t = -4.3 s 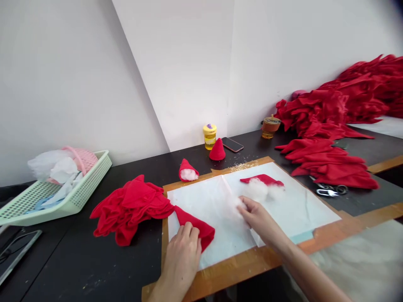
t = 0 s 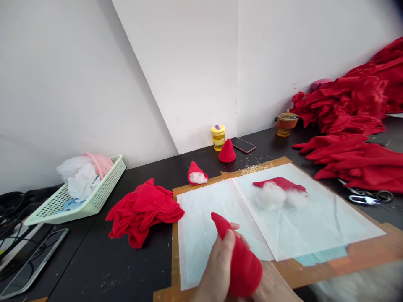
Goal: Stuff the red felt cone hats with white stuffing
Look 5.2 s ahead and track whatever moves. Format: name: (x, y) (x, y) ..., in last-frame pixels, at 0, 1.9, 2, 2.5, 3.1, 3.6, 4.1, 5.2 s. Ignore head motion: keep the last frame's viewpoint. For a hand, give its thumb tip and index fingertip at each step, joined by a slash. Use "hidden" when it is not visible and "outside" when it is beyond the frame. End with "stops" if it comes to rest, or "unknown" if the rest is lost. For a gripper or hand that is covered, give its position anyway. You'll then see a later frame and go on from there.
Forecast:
red felt cone hat: (239, 258) (218, 243) (202, 223) (211, 218) (220, 223) (226, 226) (228, 232) (230, 231)
wad of white stuffing: hidden hidden (215, 238) (213, 223) hidden hidden hidden hidden
wad of white stuffing: (270, 197) (270, 197) (270, 197) (260, 211) (243, 235) (254, 232) hidden hidden
left hand: (230, 227)/(236, 228) (205, 212)/(214, 219) (190, 207)/(195, 205) (201, 204)/(201, 201) (208, 208)/(218, 206) (217, 215)/(217, 206) (224, 224)/(225, 212) (246, 240)/(224, 210)

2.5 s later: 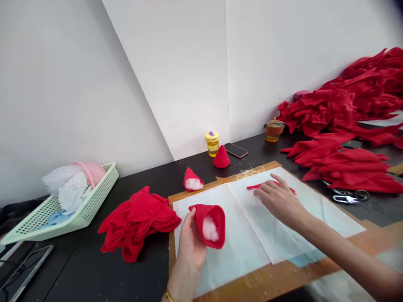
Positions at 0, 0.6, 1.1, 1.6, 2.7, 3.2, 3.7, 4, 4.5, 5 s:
red felt cone hat: (208, 223) (217, 228) (223, 231) (225, 237) (227, 235) (227, 240) (213, 228) (207, 230) (215, 232) (218, 236)
wad of white stuffing: (255, 213) (239, 238) (250, 235) hidden hidden hidden hidden (218, 237) (230, 244) hidden
left hand: (198, 210)/(198, 207) (205, 214)/(215, 211) (214, 220)/(214, 211) (221, 229)/(222, 216) (242, 243)/(221, 215) (233, 242)/(219, 219) (215, 224)/(216, 215) (203, 218)/(214, 217) (213, 225)/(219, 219) (228, 240)/(223, 220)
right hand: (263, 193)/(259, 199) (231, 229)/(231, 232) (239, 226)/(241, 234) (234, 252)/(224, 262) (231, 254)/(229, 266) (227, 242)/(213, 235) (233, 256)/(221, 243) (231, 246)/(229, 231) (235, 229)/(229, 231) (231, 229)/(228, 225)

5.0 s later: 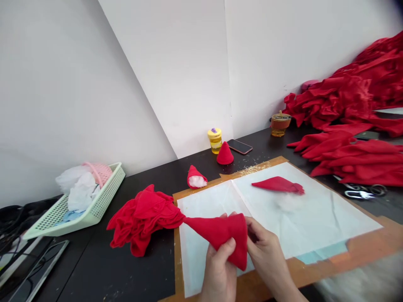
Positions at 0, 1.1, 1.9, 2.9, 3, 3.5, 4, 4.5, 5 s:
red felt cone hat: (222, 233) (212, 227) (212, 218) (212, 223) (215, 224) (210, 230) (217, 234) (216, 238) (221, 241)
left hand: (231, 238)/(227, 218) (209, 222)/(207, 214) (215, 225)/(204, 206) (210, 218)/(208, 206) (210, 219)/(207, 206) (206, 218)/(207, 216) (223, 230)/(218, 216) (223, 229)/(219, 220) (233, 240)/(231, 234)
right hand: (234, 227)/(231, 222) (220, 250)/(213, 245) (227, 229)/(217, 214) (222, 220)/(217, 208) (219, 228)/(215, 214) (222, 238)/(218, 217) (227, 247)/(214, 227) (223, 247)/(217, 220) (225, 242)/(229, 211)

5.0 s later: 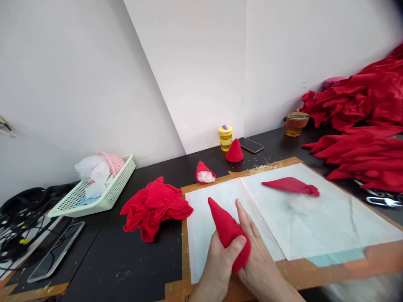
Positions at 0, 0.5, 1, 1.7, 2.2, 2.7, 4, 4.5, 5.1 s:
red felt cone hat: (230, 234) (217, 219) (240, 213) (225, 213) (223, 208) (236, 214) (227, 216) (233, 220) (242, 227)
small wad of white stuffing: (302, 203) (302, 203) (302, 203) (271, 211) (246, 217) (269, 216) (242, 242) (257, 252) hidden
left hand: (242, 234)/(240, 229) (215, 214)/(211, 203) (225, 215)/(216, 199) (224, 203)/(222, 199) (217, 197)/(226, 197) (229, 203)/(229, 198) (215, 203)/(224, 201) (245, 220)/(238, 214) (231, 217)/(234, 210)
right hand: (233, 235)/(240, 206) (251, 235)/(241, 221) (243, 222)/(237, 210) (306, 206)/(301, 204) (254, 223)/(259, 230) (262, 217)/(265, 219) (248, 234)/(241, 235) (253, 249)/(246, 238) (257, 245)/(249, 250)

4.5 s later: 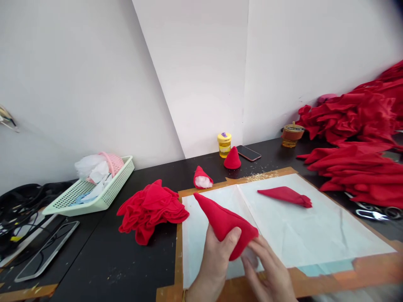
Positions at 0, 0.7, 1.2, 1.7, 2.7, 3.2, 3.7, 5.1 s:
red felt cone hat: (228, 225) (236, 232) (242, 237) (240, 233) (234, 232) (237, 236) (222, 221) (224, 223)
small wad of white stuffing: (249, 256) hidden hidden hidden hidden hidden (231, 243) (233, 241)
left hand: (239, 225)/(234, 219) (226, 222)/(230, 216) (240, 227)/(243, 226) (232, 225)/(229, 219) (229, 220)/(225, 215) (225, 222)/(223, 216) (215, 210)/(219, 210) (221, 213)/(225, 212)
right hand: (246, 255)/(239, 243) (250, 251)/(242, 255) (244, 246)/(237, 238) unknown

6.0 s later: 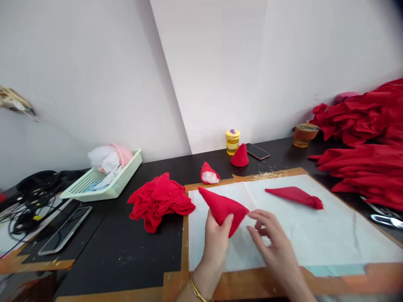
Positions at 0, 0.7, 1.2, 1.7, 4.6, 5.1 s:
red felt cone hat: (224, 210) (240, 220) (230, 209) (207, 212) (188, 168) (188, 168)
left hand: (236, 214)/(226, 202) (235, 238)/(226, 210) (230, 223)/(222, 201) unknown
right hand: (252, 224)/(248, 214) (236, 215)/(235, 202) (240, 213)/(232, 197) (219, 239)/(214, 215) (234, 245)/(229, 245) unknown

